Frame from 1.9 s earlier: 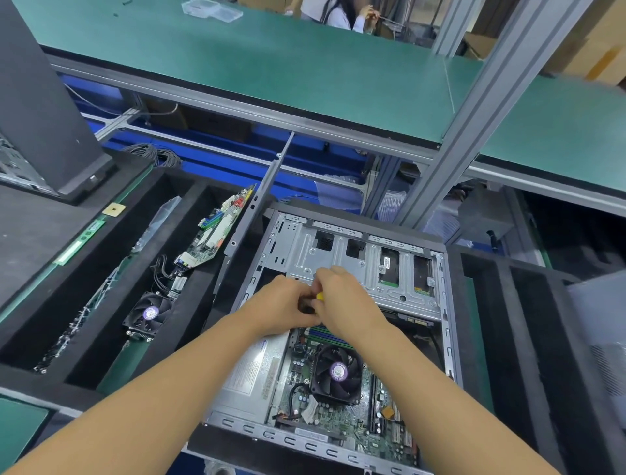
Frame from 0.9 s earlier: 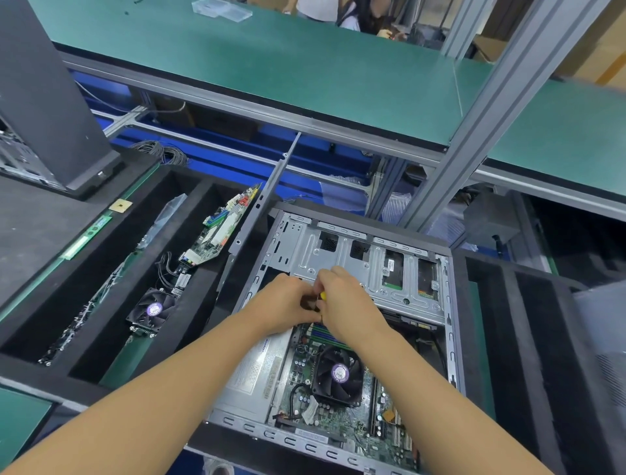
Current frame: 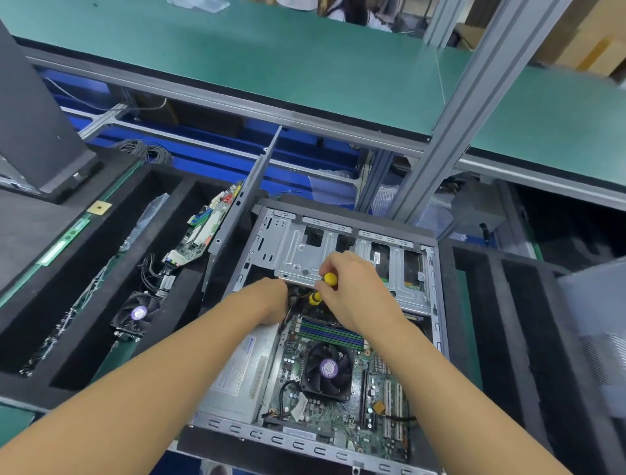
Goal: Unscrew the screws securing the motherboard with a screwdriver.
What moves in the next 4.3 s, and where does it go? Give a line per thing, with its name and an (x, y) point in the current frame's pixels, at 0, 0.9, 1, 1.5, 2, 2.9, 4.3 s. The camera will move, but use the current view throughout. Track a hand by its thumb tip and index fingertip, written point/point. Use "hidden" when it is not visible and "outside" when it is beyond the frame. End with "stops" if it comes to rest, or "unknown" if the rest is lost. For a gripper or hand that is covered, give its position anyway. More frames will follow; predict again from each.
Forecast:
yellow-handled screwdriver: (322, 291) (347, 300) (347, 300) (348, 297) (466, 311) outside (450, 404)
left hand: (275, 309)/(279, 308) (291, 339)/(288, 328) (291, 339)/(289, 326) (298, 324)/(282, 328) (428, 334)/(407, 344) (540, 423)/(525, 435) (449, 329)/(468, 334)
right hand: (318, 276)/(321, 271) (345, 288)/(349, 285) (346, 289)/(349, 285) (348, 284)/(352, 282) (503, 269)/(505, 311) outside (444, 414)/(454, 416)

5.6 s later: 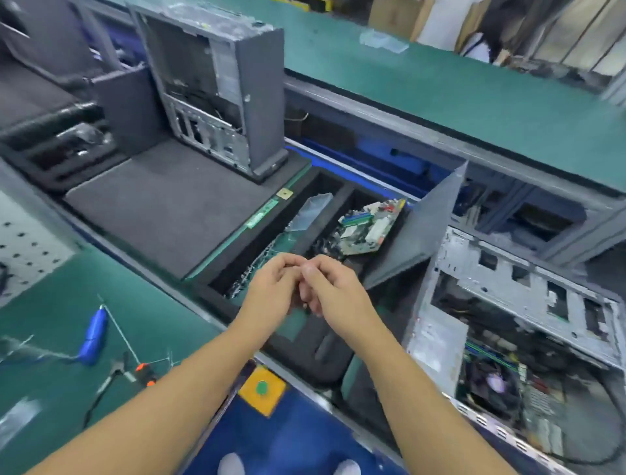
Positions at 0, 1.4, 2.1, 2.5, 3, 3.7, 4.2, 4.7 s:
long orange and black screwdriver: (140, 367) (161, 304) outside outside outside outside outside (613, 239)
left hand: (297, 271)/(310, 272) (175, 292)/(184, 305) (553, 200)/(535, 227) (558, 278)/(561, 276) (546, 269)/(535, 268) (461, 328)/(450, 325) (487, 376)/(467, 368) (479, 351)/(459, 324)
right hand: (305, 269)/(303, 288) (180, 307)/(183, 302) outside outside outside (582, 210)/(601, 224) (560, 207)/(572, 218) (553, 212)/(568, 225)

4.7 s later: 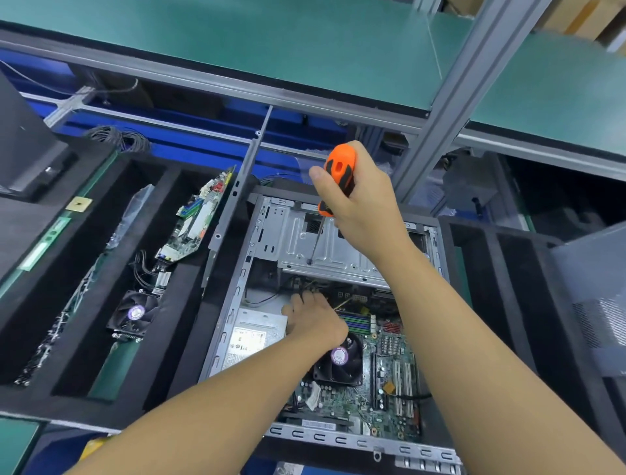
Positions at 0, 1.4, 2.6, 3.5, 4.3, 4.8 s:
long orange and black screwdriver: (328, 206) (321, 212) (323, 208) (326, 200) (328, 188) (324, 189)
left hand: (330, 322)/(312, 296) (340, 320)/(319, 300) (331, 226)/(328, 219) (327, 215)/(336, 203) (343, 214)/(331, 193) (337, 216)/(320, 201)
right hand: (313, 167)/(333, 178) (308, 187)/(327, 168) (302, 174)/(322, 165) (334, 169)/(315, 163) (304, 163)/(324, 160) (295, 176)/(320, 160)

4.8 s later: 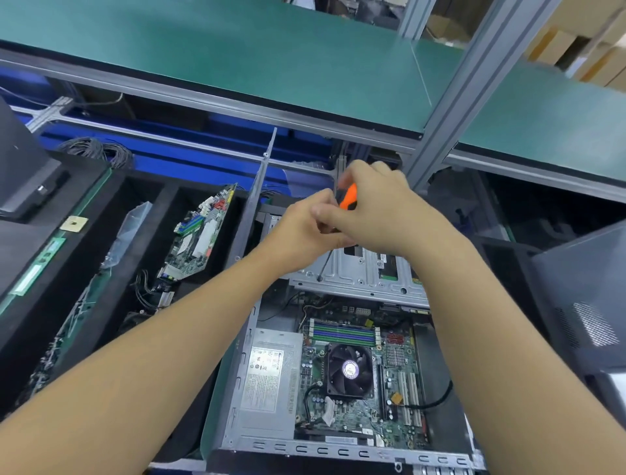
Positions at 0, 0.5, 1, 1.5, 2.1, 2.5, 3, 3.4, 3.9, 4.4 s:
long orange and black screwdriver: (342, 214) (341, 213) (340, 216) (339, 216) (341, 212) (341, 215) (335, 214) (332, 239) stops
left hand: (355, 238)/(337, 223) (347, 240)/(338, 226) (347, 238)/(349, 224) (344, 240)/(346, 225) (353, 243)/(348, 228) (339, 239)/(345, 225) (339, 241)/(343, 234) (344, 241)/(345, 227) (344, 240)/(352, 219) (346, 237)/(351, 221)
right hand: (318, 202)/(338, 187) (327, 211)/(325, 193) (335, 213)/(328, 192) (338, 209)/(328, 196) (335, 203)/(332, 190) (338, 207)/(331, 194) (338, 206)/(324, 192) (334, 195)/(332, 188) (332, 192)/(332, 188) (327, 188)/(335, 188)

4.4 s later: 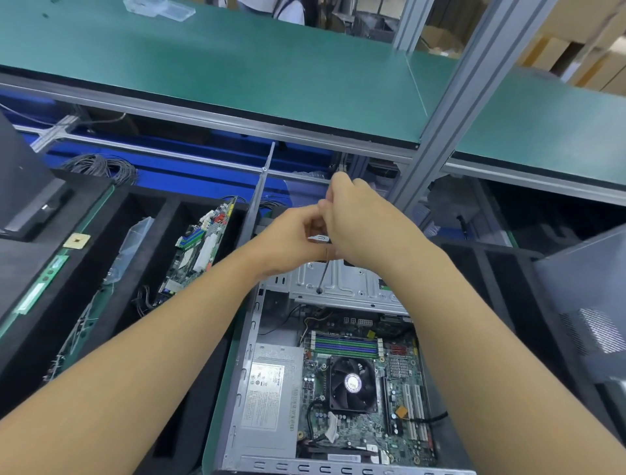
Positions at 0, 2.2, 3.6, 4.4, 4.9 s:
long orange and black screwdriver: (329, 257) (386, 222) outside outside outside
left hand: (344, 250)/(347, 234) (310, 312)/(305, 319) (478, 327)/(470, 338) (517, 426)/(528, 432) (546, 409)/(552, 426)
right hand: (323, 202)/(331, 202) (365, 167)/(372, 158) (586, 317)/(608, 337) outside outside/(621, 451)

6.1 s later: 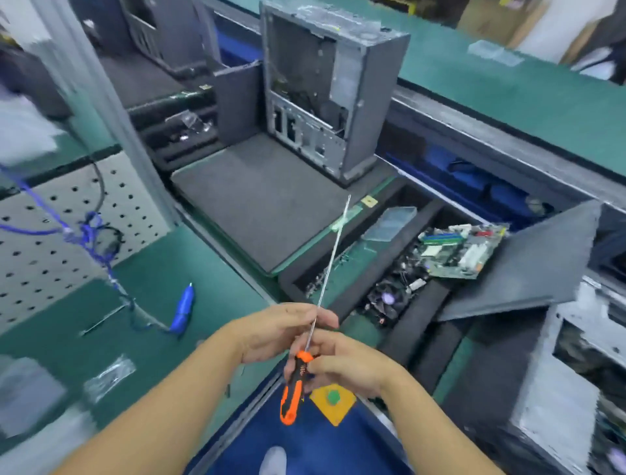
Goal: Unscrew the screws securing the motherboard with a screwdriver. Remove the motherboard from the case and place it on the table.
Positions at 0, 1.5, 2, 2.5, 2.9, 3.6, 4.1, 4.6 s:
long orange and black screwdriver: (303, 359) (254, 326) hidden hidden hidden hidden hidden hidden
green motherboard with CPU fan: (606, 446) (606, 446) (606, 446) (609, 472) outside outside (612, 463) (608, 464)
left hand: (320, 313)/(334, 321) (410, 271)/(424, 271) outside (601, 391)/(596, 398) (624, 456)/(607, 418) (623, 423)/(618, 416) (619, 441)/outside (595, 445)/(618, 394)
right hand: (309, 368)/(292, 356) (423, 324)/(409, 322) outside outside/(615, 423) outside outside/(622, 417) (609, 464)/(623, 408) outside

